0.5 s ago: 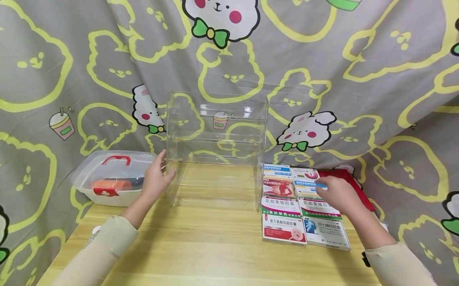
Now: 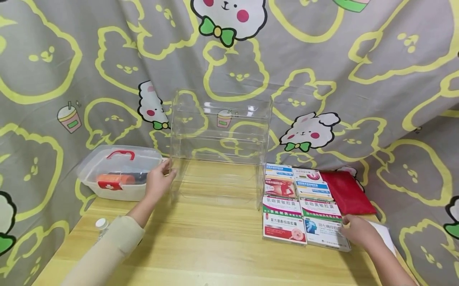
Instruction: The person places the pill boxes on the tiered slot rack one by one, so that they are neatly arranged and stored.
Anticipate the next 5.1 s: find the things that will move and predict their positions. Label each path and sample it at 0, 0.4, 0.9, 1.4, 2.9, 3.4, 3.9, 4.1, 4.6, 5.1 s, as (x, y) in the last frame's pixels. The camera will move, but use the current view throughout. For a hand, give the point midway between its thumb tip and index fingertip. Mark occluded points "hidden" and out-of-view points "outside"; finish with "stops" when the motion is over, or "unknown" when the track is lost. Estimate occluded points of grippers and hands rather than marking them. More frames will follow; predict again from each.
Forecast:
white pill box with blue head graphic: (326, 234) (326, 234) (326, 233) hidden (320, 192) (298, 159) (269, 136) (256, 121) (224, 93) (210, 85)
left hand: (171, 165) (171, 170) (171, 172) (171, 172) (172, 170) (173, 170) (174, 176) stops

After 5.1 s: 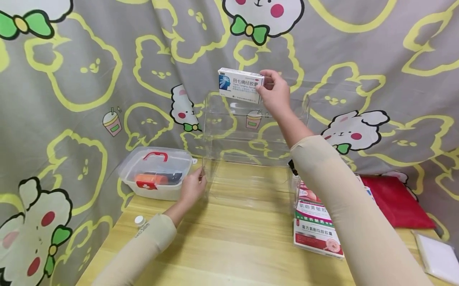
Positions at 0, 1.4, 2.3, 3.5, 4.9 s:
white pill box with blue head graphic: (240, 86) (229, 99) stops
right hand: (260, 79) (246, 88) (247, 88) (325, 113) (336, 239)

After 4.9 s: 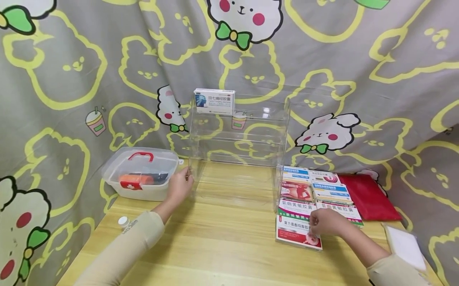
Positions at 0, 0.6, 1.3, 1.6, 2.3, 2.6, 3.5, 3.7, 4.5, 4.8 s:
red and white pill box: (298, 232) (298, 231) (299, 233) (303, 240) (299, 252) (299, 251) (307, 230) (306, 216) (289, 154) (282, 115)
right hand: (314, 232) (312, 234) (314, 238) (316, 239) (302, 238) (303, 236) (314, 216) (315, 205) (307, 148) (301, 111)

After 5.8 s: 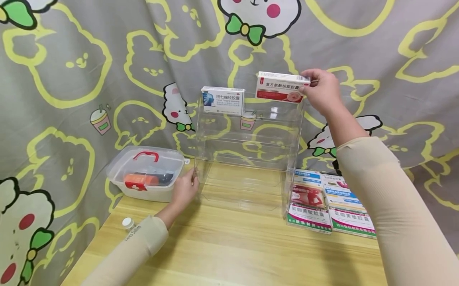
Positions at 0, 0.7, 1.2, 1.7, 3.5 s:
red and white pill box: (282, 87) (280, 97) (276, 101) (276, 104) (276, 105)
right hand: (302, 79) (302, 86) (295, 87) (298, 93) (372, 193)

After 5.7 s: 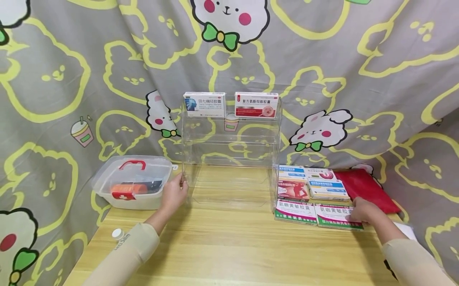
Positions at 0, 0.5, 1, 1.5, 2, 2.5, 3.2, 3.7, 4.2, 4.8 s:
white, green and magenta pill box: hidden (341, 217) (341, 195) (341, 172) (334, 140) (321, 117) (251, 117) (228, 119) (215, 125) (208, 129)

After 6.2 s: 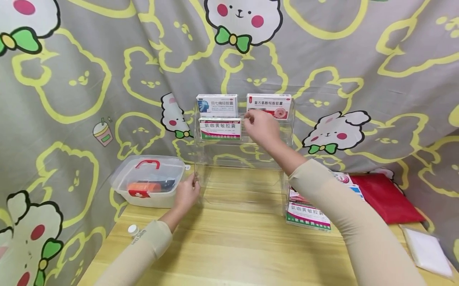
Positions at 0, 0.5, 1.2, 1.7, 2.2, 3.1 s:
white, green and magenta pill box: (308, 217) (308, 217) (308, 217) (308, 217) (312, 216) (317, 226)
right hand: (247, 119) (285, 131) (315, 171) (326, 205) (325, 223) (329, 225)

